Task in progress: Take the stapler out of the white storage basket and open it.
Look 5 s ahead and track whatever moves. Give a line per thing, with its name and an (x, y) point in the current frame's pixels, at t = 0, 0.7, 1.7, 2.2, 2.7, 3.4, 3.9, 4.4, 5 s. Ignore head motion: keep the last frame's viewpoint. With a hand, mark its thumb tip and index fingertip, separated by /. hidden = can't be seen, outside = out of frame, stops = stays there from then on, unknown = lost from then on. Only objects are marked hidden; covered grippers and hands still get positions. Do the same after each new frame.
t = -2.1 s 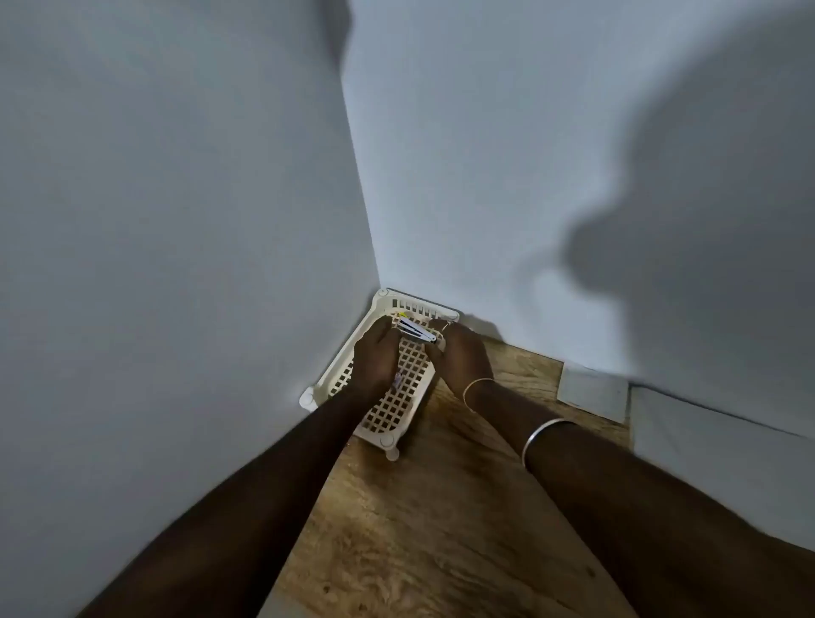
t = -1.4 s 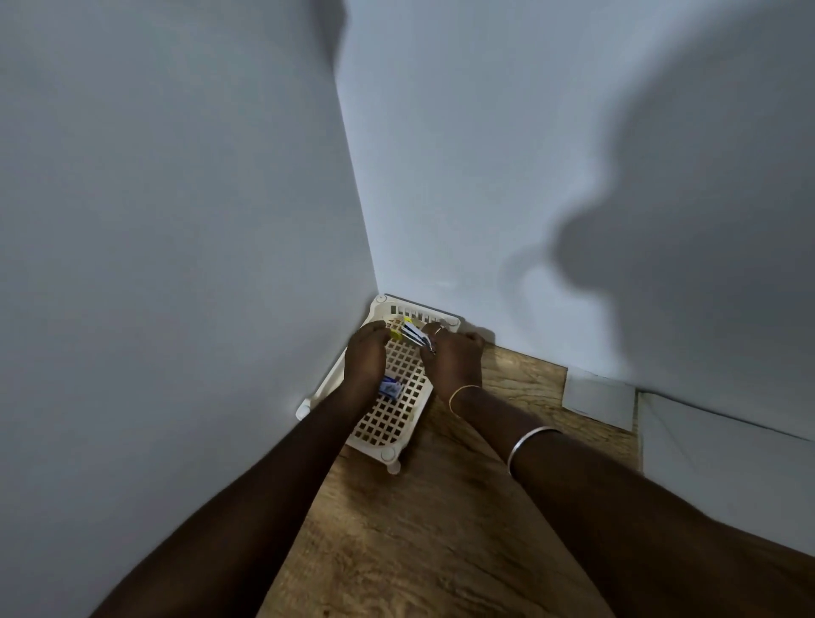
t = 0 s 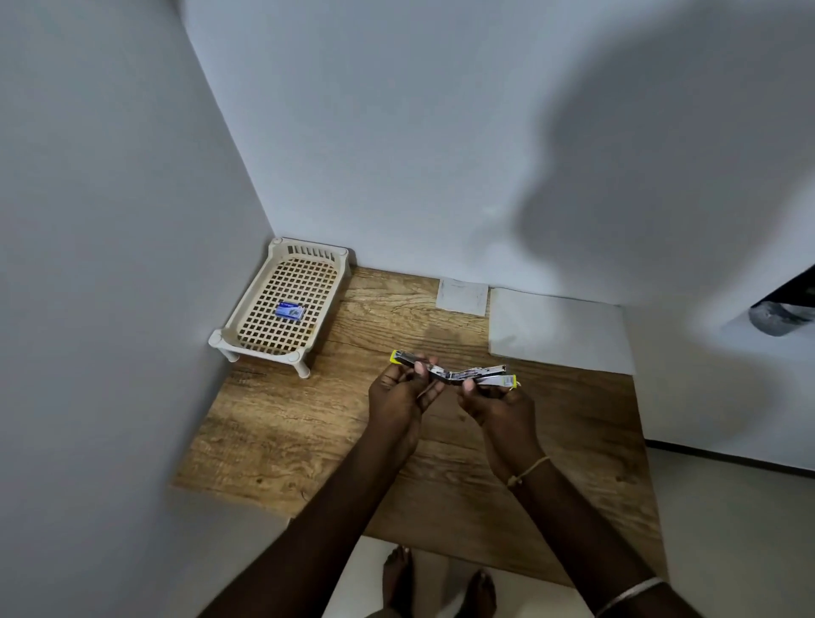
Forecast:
metal stapler with yellow ends: (452, 375) (452, 389) (454, 357) (458, 363) (454, 358) (463, 361) (461, 357) (440, 320) (446, 364)
left hand: (424, 364)/(430, 360) (420, 383)/(419, 376) (452, 346)/(468, 349) (454, 355)/(462, 348) (446, 340)/(459, 341) (453, 345)/(465, 345) (456, 338)/(465, 337) (431, 314)/(443, 309) (437, 368)/(436, 350)
right hand: (460, 385)/(462, 382) (472, 404)/(478, 394) (467, 326)/(467, 300) (454, 320)/(443, 303) (452, 325)/(446, 327) (469, 338)/(458, 332) (456, 333)/(458, 326) (437, 339)/(446, 313) (447, 385)/(443, 361)

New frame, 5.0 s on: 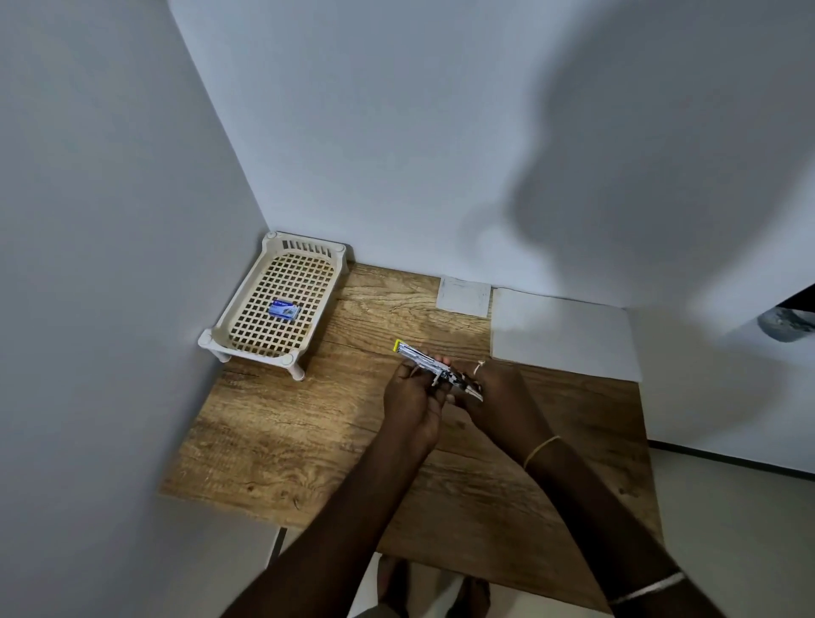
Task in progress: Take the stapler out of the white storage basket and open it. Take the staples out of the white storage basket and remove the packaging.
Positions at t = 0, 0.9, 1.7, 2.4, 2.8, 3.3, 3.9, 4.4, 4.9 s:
metal stapler with yellow ends: (447, 375) (456, 412) (445, 409) (418, 406) stops
small blue staple box: (283, 310) (283, 310) (283, 310) (283, 310) (280, 308) (287, 306) (366, 339) (398, 363) (401, 369)
left hand: (437, 376)/(436, 356) (423, 393)/(412, 394) (410, 399)/(400, 382) (259, 323)/(268, 302) (259, 319)/(266, 306) (264, 318)/(265, 296) (363, 344)/(353, 329) (390, 366)/(384, 351) (395, 373)/(389, 358)
right hand: (447, 395)/(443, 370) (466, 422)/(463, 410) (461, 411)/(468, 392) (315, 322)/(320, 306) (294, 317)/(298, 293) (299, 318)/(305, 296) (379, 358)/(396, 323) (408, 380)/(426, 350) (421, 393)/(425, 366)

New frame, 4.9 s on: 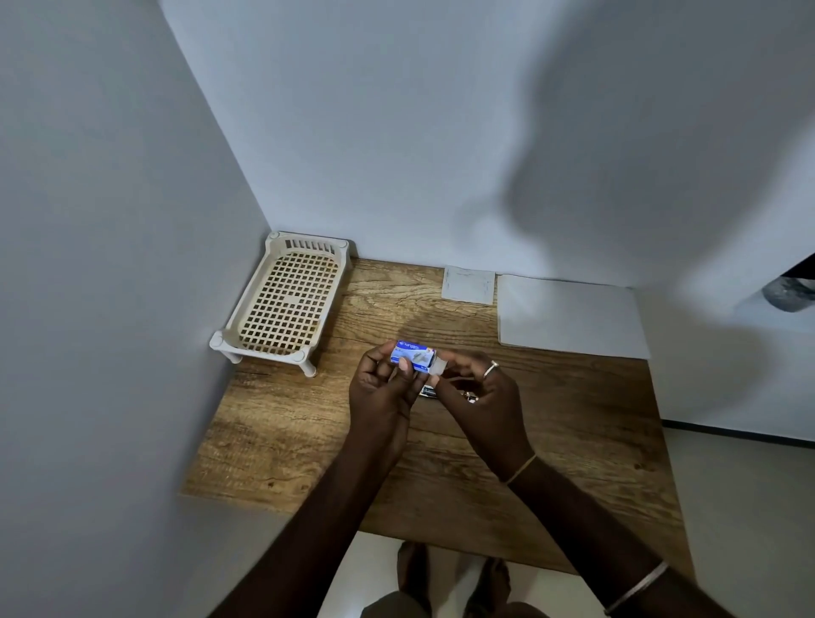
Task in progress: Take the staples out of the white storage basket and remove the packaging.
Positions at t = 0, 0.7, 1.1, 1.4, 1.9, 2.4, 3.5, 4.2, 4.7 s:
small blue staple box: (414, 357) (412, 351) (414, 356) (415, 359) (409, 349) (405, 351) (423, 393) (418, 390) (407, 387)
left hand: (408, 362)/(402, 347) (408, 357)/(399, 339) (410, 360)/(401, 343) (408, 364)/(403, 347) (406, 355)/(395, 333) (398, 357)/(390, 337) (424, 400)/(411, 370) (417, 395)/(399, 366) (406, 395)/(389, 364)
right hand: (435, 379)/(438, 352) (435, 366)/(436, 354) (448, 364)/(441, 356) (450, 371)/(442, 370) (432, 367)/(433, 358) (426, 371)/(426, 360) (444, 408)/(445, 398) (437, 411)/(439, 401) (427, 403)/(430, 391)

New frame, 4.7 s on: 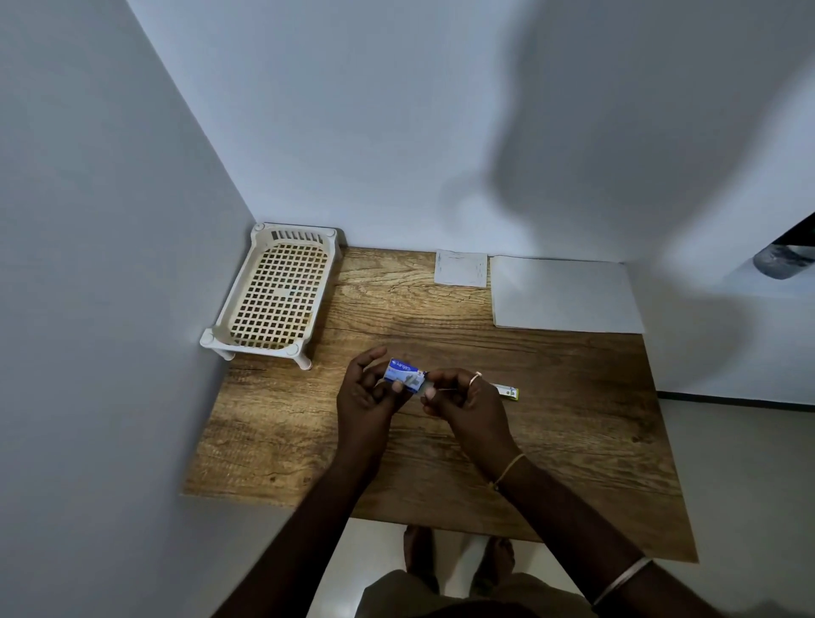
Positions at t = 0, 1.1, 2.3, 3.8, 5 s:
small blue staple box: (404, 375) (402, 374) (416, 414) (424, 438) (420, 439)
left hand: (403, 382)/(384, 352) (402, 375)/(387, 351) (415, 424)/(403, 402) (424, 448)/(437, 421) (424, 447)/(432, 413)
right hand: (425, 390)/(427, 377) (434, 388)/(438, 389) (441, 419)/(440, 431) (451, 442)/(447, 443) (427, 438)/(431, 446)

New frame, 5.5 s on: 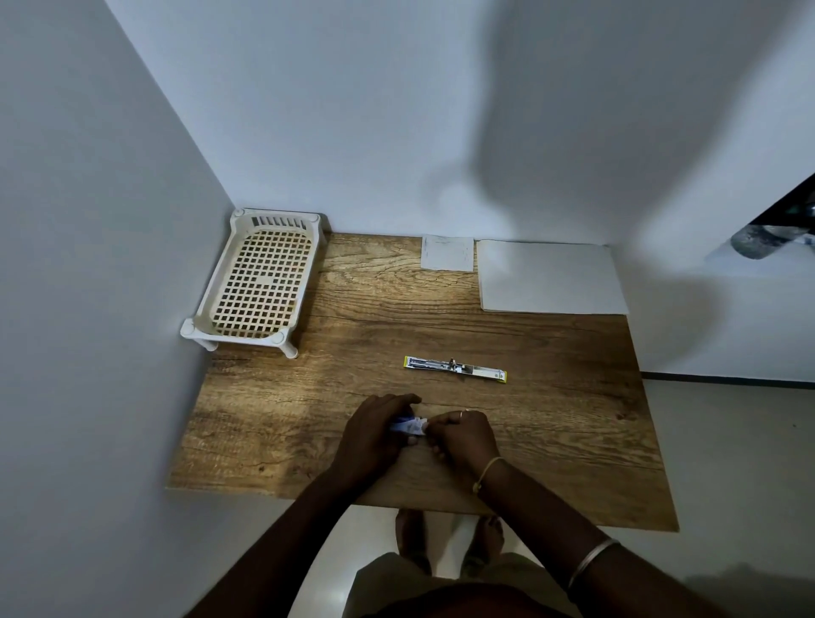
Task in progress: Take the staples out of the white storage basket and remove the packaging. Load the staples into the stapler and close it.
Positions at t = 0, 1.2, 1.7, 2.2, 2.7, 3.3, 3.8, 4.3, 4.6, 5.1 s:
metal stapler with yellow ends: (455, 368) (455, 368) (455, 368) (455, 368) (436, 355) (435, 353) (433, 359) (437, 331) (441, 273) (452, 236)
left hand: (412, 439)/(417, 400) (417, 441)/(419, 413) (435, 401)/(443, 369) (433, 379)/(435, 366) (427, 364)/(431, 353) (427, 362)/(430, 354) (424, 372)/(430, 362) (427, 339)/(428, 312) (428, 275)/(426, 256) (448, 249)/(442, 222)
right hand: (422, 429)/(424, 432) (443, 434)/(436, 426) (439, 385)/(440, 375) (435, 376)/(438, 359) (435, 359)/(434, 349) (433, 356)/(433, 353) (431, 364)/(432, 364) (436, 343)/(435, 335) (444, 286)/(442, 282) (444, 249)/(450, 236)

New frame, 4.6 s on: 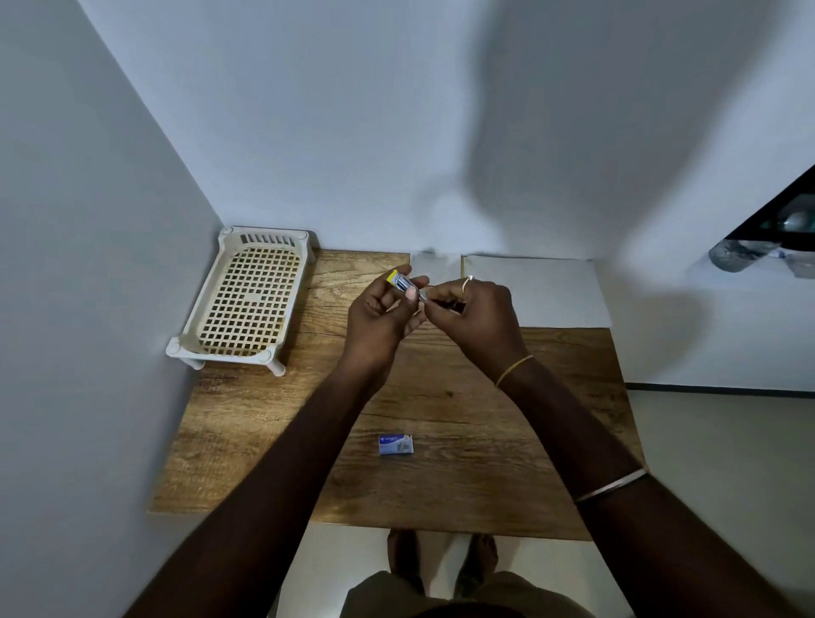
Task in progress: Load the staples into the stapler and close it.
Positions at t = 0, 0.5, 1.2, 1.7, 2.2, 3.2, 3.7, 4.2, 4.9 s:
metal stapler with yellow ends: (422, 294) (427, 262) (434, 265) (431, 272) (428, 278) (434, 305) (442, 310) (447, 326) (452, 326)
left hand: (414, 293)/(412, 273) (431, 269)/(425, 242) (423, 257)/(430, 243) (427, 265)/(430, 252) (428, 270)/(431, 258) (430, 287)/(434, 275) (432, 288)/(436, 274) (436, 293)/(439, 285) (440, 298)/(445, 289)
right hand: (429, 304)/(427, 300) (427, 268)/(433, 256) (450, 270)/(444, 269) (447, 280)/(451, 280) (449, 281)/(451, 281) (451, 304)/(456, 308) (454, 296)/(444, 284) (447, 317)/(447, 306) (460, 317)/(456, 306)

